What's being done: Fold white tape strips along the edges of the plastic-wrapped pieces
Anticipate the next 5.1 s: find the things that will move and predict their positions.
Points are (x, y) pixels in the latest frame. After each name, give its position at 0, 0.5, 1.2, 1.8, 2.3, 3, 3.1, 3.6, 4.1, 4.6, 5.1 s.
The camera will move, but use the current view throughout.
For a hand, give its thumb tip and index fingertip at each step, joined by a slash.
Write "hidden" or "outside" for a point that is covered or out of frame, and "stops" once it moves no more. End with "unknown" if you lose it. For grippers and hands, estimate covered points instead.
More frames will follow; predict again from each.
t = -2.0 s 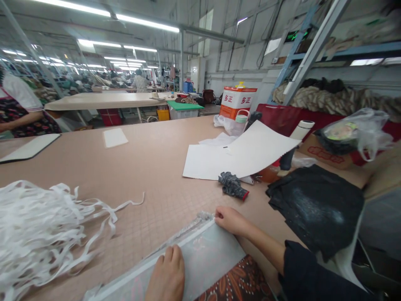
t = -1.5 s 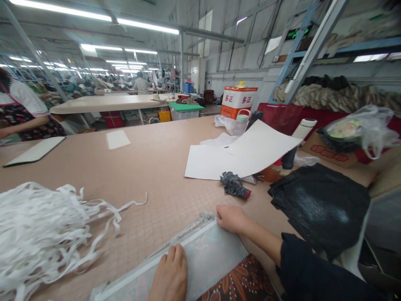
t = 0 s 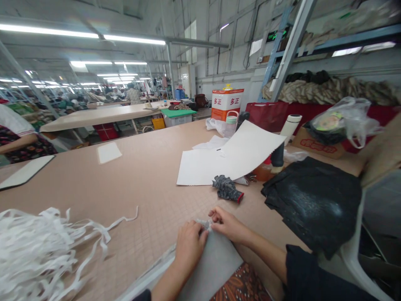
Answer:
plastic-wrapped patterned piece: (202, 272) (209, 269) (209, 268) (206, 270) (192, 277) outside outside outside outside outside outside
white tape strip: (164, 267) (170, 262) (168, 263) (164, 265) (147, 280) (157, 272) (157, 272) (149, 281) (145, 285) (141, 291) (135, 297)
left hand: (206, 231)/(205, 233) (204, 236)/(209, 229) (204, 237)/(209, 229) (201, 236)/(205, 236) (183, 258)/(189, 256) (148, 282)/(153, 285) (147, 285)/(152, 288) outside outside outside outside
right hand: (215, 227)/(212, 220) (215, 225)/(210, 223) (211, 221)/(208, 221) (212, 225)/(206, 228) (213, 243)/(205, 239) (177, 259)/(178, 264) (175, 260)/(175, 265) (171, 266)/(173, 271) (159, 292)/(159, 293) (160, 281)/(156, 290) (148, 300)/outside

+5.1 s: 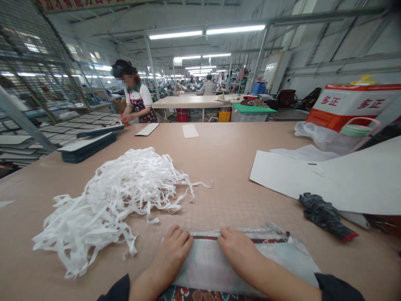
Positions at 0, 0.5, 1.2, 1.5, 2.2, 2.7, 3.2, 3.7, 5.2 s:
plastic-wrapped patterned piece: (214, 266) (218, 269) (226, 267) (219, 266) (221, 270) (221, 270) (222, 269) (222, 268) (231, 261)
white tape strip: (214, 234) (226, 235) (220, 234) (213, 235) (228, 236) (229, 235) (234, 234) (234, 232) hidden
left hand: (188, 244)/(194, 243) (181, 249)/(186, 246) (178, 245)/(186, 239) (177, 244)/(180, 234) (173, 242)/(173, 231) (176, 242)/(179, 239) (175, 247)/(184, 237) (175, 244)/(184, 237) (220, 297)/(221, 299)
right hand: (223, 243)/(220, 247) (190, 245)/(189, 247) (224, 248)/(223, 248) (219, 241)/(215, 240) (190, 244)/(178, 236) (185, 231)/(179, 235) (182, 230)/(179, 234) (183, 229)/(180, 229) (249, 241)/(244, 242)

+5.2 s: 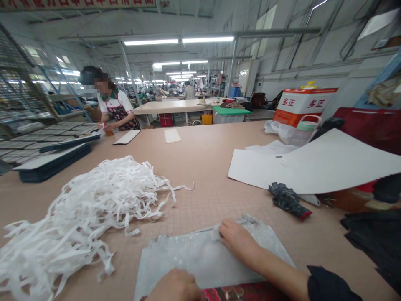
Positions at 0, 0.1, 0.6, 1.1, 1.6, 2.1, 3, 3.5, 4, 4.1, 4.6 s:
plastic-wrapped patterned piece: (210, 259) (210, 259) (218, 259) (197, 260) hidden hidden hidden hidden hidden hidden hidden
white tape strip: hidden hidden hidden hidden (178, 192) (214, 205) (204, 227) (199, 225) (200, 235) (202, 240) (206, 239)
left hand: (200, 297)/(201, 298) (198, 279)/(203, 275) (176, 251)/(178, 246) (177, 261)/(174, 266) (156, 210)/(162, 199) (181, 215)/(184, 213) (199, 234)/(207, 243) (196, 238)/(199, 242) (156, 236)/(151, 244) (158, 243)/(155, 251) (158, 248)/(161, 250)
right hand: (227, 236)/(222, 238) (226, 235)/(223, 238) (265, 232)/(258, 234) (178, 244)/(166, 237) (199, 197)/(198, 201) (229, 212)/(229, 210) (208, 242)/(205, 236) (202, 240)/(201, 244) (240, 225)/(245, 234) (242, 230)/(247, 238) (244, 230)/(248, 238)

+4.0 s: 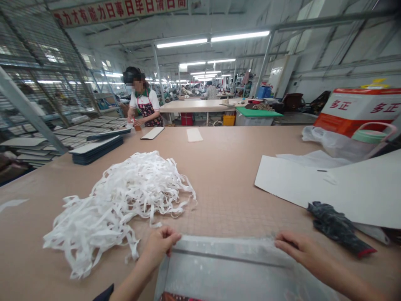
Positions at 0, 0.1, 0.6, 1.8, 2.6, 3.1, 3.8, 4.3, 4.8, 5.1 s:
plastic-wrapped patterned piece: (232, 272) (232, 272) (232, 272) (232, 272) (232, 272) (232, 272) (271, 268) (288, 273) (289, 277) (288, 277)
white tape strip: (226, 242) (226, 247) (229, 247) (228, 240) (234, 237) (222, 239) (234, 236) (247, 236) stops
left hand: (181, 233)/(175, 239) (182, 240)/(178, 246) (180, 244)/(182, 247) (217, 248)/(225, 246) (247, 252)/(260, 247) (228, 253)/(238, 247) (270, 244)/(272, 241) (291, 244)/(289, 239) (288, 248)/(298, 244) (291, 245)/(295, 247)
right hand: (274, 243)/(279, 254) (275, 248)/(280, 259) (275, 249)/(279, 258) (278, 246)/(278, 250) (305, 249)/(302, 250) (285, 263)/(273, 255) (321, 258)/(316, 259) (309, 248)/(299, 231) (303, 243)/(303, 244) (307, 245)/(302, 239)

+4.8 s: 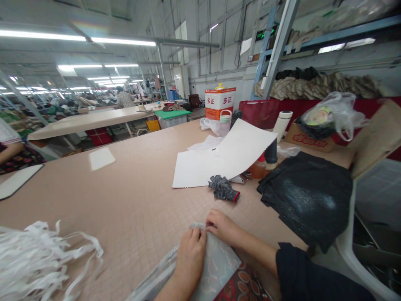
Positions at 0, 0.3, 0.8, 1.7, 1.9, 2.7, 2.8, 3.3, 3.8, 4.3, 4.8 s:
plastic-wrapped patterned piece: (207, 273) (204, 274) (206, 276) (198, 287) (194, 297) outside outside outside outside outside outside
white tape strip: (167, 269) (165, 270) (165, 271) (160, 274) (158, 278) (151, 283) (147, 287) (141, 297) (140, 300) (145, 294) (145, 296)
left hand: (201, 243)/(206, 232) (201, 239)/(205, 238) (200, 242)/(206, 231) (196, 240)/(200, 239) (196, 245)/(202, 241) outside outside outside outside outside outside
right hand: (209, 228)/(208, 230) (211, 228)/(207, 226) (207, 226)/(207, 228) (207, 226)/(202, 228) (209, 237)/(200, 239) (203, 249)/(199, 257) (186, 264)/(184, 271) (157, 282)/(156, 288) (169, 289)/(167, 294) outside outside

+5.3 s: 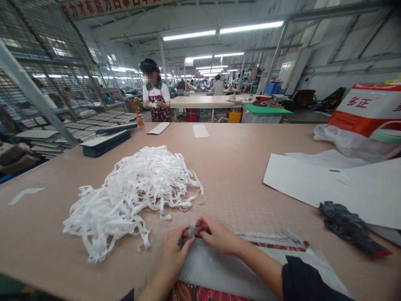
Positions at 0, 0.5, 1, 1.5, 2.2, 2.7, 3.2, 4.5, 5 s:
plastic-wrapped patterned piece: (233, 270) (235, 271) (234, 269) (234, 272) (242, 261) (238, 263) (256, 263) hidden hidden
white tape strip: hidden hidden hidden hidden hidden hidden hidden (296, 204) (250, 214)
left hand: (189, 240)/(189, 228) (189, 239)/(193, 239) (188, 241)/(196, 235) (189, 239)/(197, 236) (209, 290)/(208, 300) (230, 259)/(234, 252) (204, 247)/(207, 243) (188, 196)/(196, 183) (227, 219)/(225, 225)
right hand: (204, 237)/(196, 230) (197, 230)/(193, 234) (196, 228)/(190, 226) (208, 230)/(205, 234) (276, 277)/(268, 269) (249, 243)/(245, 245) unknown

